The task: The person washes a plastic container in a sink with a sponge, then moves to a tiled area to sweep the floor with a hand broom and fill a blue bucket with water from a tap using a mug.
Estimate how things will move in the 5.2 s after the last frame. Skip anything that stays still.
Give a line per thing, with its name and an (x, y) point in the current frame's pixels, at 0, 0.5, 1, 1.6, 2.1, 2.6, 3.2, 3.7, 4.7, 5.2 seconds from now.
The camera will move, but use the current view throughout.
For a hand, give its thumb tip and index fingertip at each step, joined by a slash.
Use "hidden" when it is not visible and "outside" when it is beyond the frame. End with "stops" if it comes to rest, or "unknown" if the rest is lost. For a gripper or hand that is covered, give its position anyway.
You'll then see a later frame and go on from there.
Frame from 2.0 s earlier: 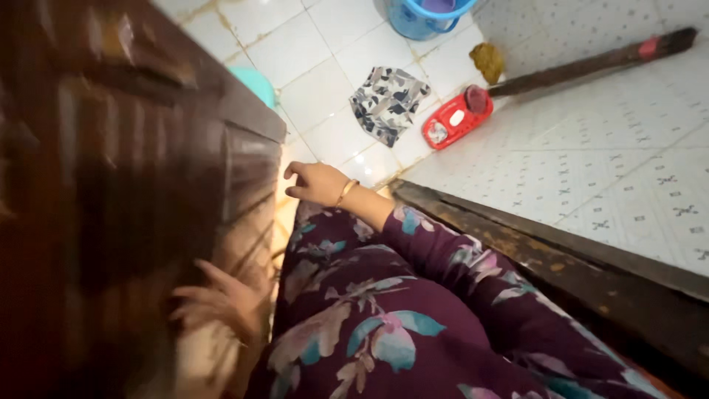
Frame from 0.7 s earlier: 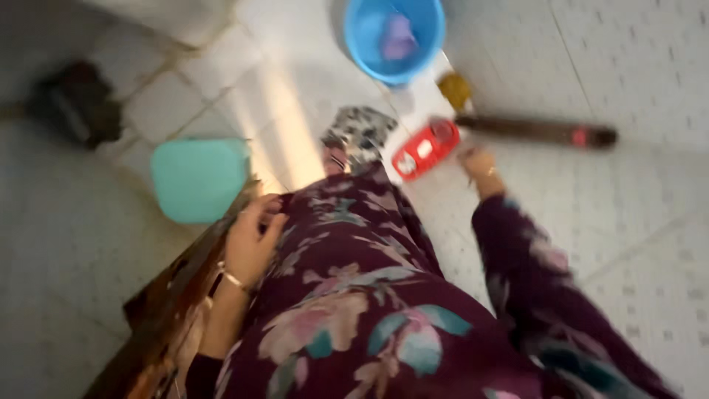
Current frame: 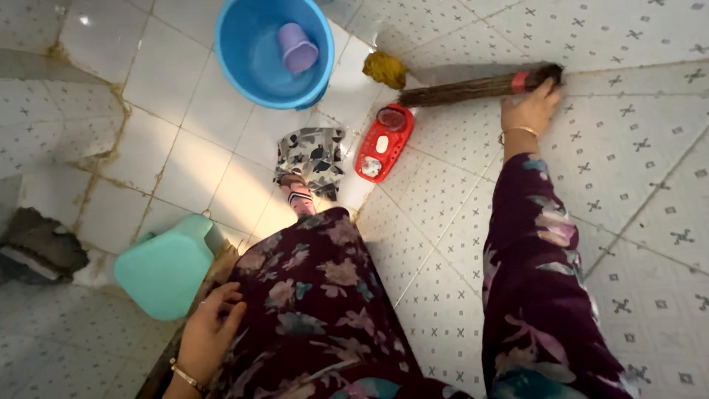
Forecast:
brown stick hand broom with red band: (482, 88) (438, 96) (292, 228) outside outside outside outside outside outside outside
left hand: (242, 308)/(234, 286) (239, 335)/(231, 316) outside outside outside outside outside outside outside outside
right hand: (502, 101)/(552, 79) (453, 99)/(484, 74) (296, 266)/(302, 246) outside outside outside outside outside outside outside

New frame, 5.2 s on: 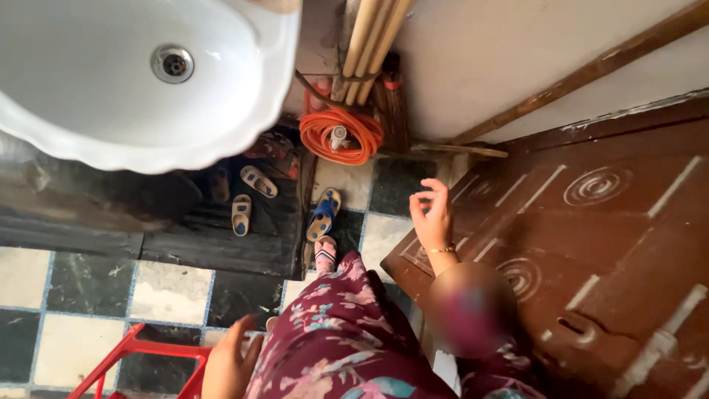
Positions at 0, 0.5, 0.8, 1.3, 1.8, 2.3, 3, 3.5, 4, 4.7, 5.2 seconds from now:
left hand: (260, 340)/(250, 320) (299, 317)/(293, 296) (325, 326)/(324, 303) outside outside outside outside outside outside outside outside
right hand: (411, 196)/(425, 180) (433, 240)/(440, 226) (425, 299)/(434, 286) outside outside outside outside outside outside outside outside

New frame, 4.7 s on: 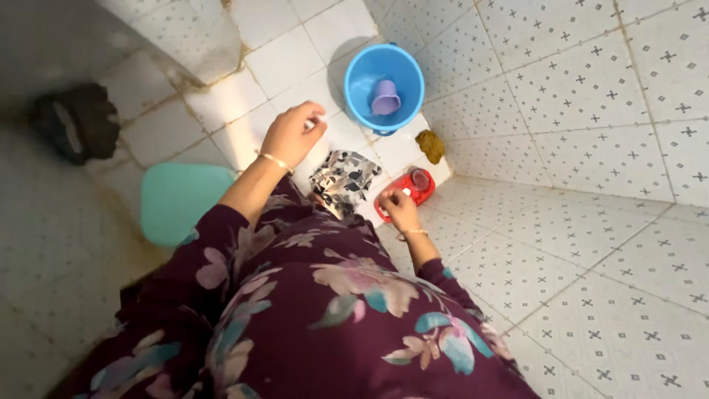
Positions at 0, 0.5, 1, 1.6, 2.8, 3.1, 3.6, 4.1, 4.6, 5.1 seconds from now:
blue plastic bucket: (383, 89) (383, 89) (383, 89) (383, 89) (386, 84) (379, 98) (369, 165) (381, 164) (364, 172) (347, 136)
purple plastic mug: (385, 98) (385, 98) (385, 98) (385, 98) (373, 107) (391, 118) (375, 168) (386, 180) (366, 176) (342, 137)
left hand: (324, 126)/(321, 114) (256, 123)/(252, 118) (278, 132)/(275, 127) (274, 139)/(271, 134) (272, 151)/(270, 146) (264, 146)/(261, 140) (256, 142)/(255, 139) (264, 144)/(264, 139) (262, 149)/(261, 142) (265, 151)/(264, 144)
right hand: (382, 196)/(382, 196) (361, 159)/(360, 163) (382, 98)/(386, 105) (392, 107)/(391, 114) (362, 124)/(365, 117) (388, 141)/(384, 133) (377, 185)/(373, 184) (383, 198)/(381, 193) (367, 192)/(364, 192) (335, 141)/(343, 144)

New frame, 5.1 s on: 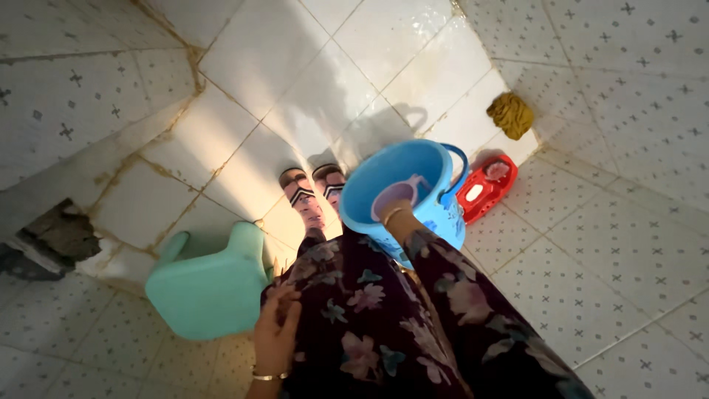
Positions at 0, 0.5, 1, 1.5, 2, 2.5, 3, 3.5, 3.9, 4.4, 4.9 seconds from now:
blue plastic bucket: (403, 199) (400, 186) (417, 118) (453, 81) stops
purple plastic mug: (395, 199) (391, 171) (440, 136) (443, 119) (438, 119) (432, 120) stops
left hand: (297, 304)/(291, 287) (309, 283)/(301, 268) (303, 285)/(296, 272) (307, 295)/(300, 280) (308, 299)/(303, 284) (316, 298)/(310, 283) (352, 352)/(343, 323) outside outside outside outside
right hand: (386, 209)/(397, 202) (390, 192)/(391, 183) (422, 173)/(427, 156) (411, 141)/(420, 123) (408, 130)/(428, 123) (415, 108)/(419, 113) (424, 278)/(425, 261) outside/(555, 363) outside unknown

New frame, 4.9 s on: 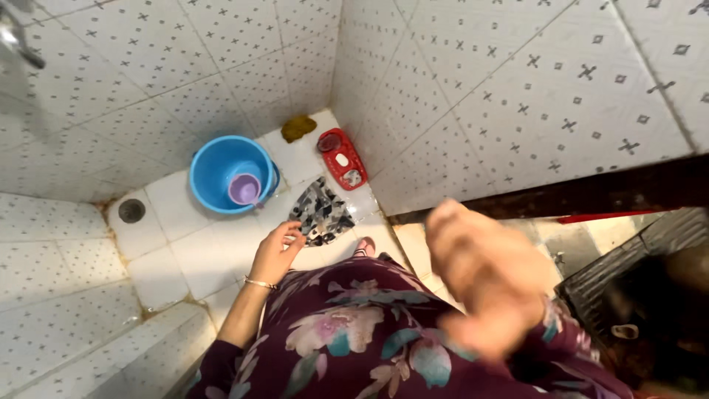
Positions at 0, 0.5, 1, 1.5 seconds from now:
left hand: (304, 239)/(301, 224) (376, 215)/(376, 202) (388, 206)/(393, 194) (380, 215)/(388, 205)
right hand: (440, 299)/(477, 294) (485, 234)/(488, 193) (513, 234)/(527, 219) (474, 248)/(486, 238)

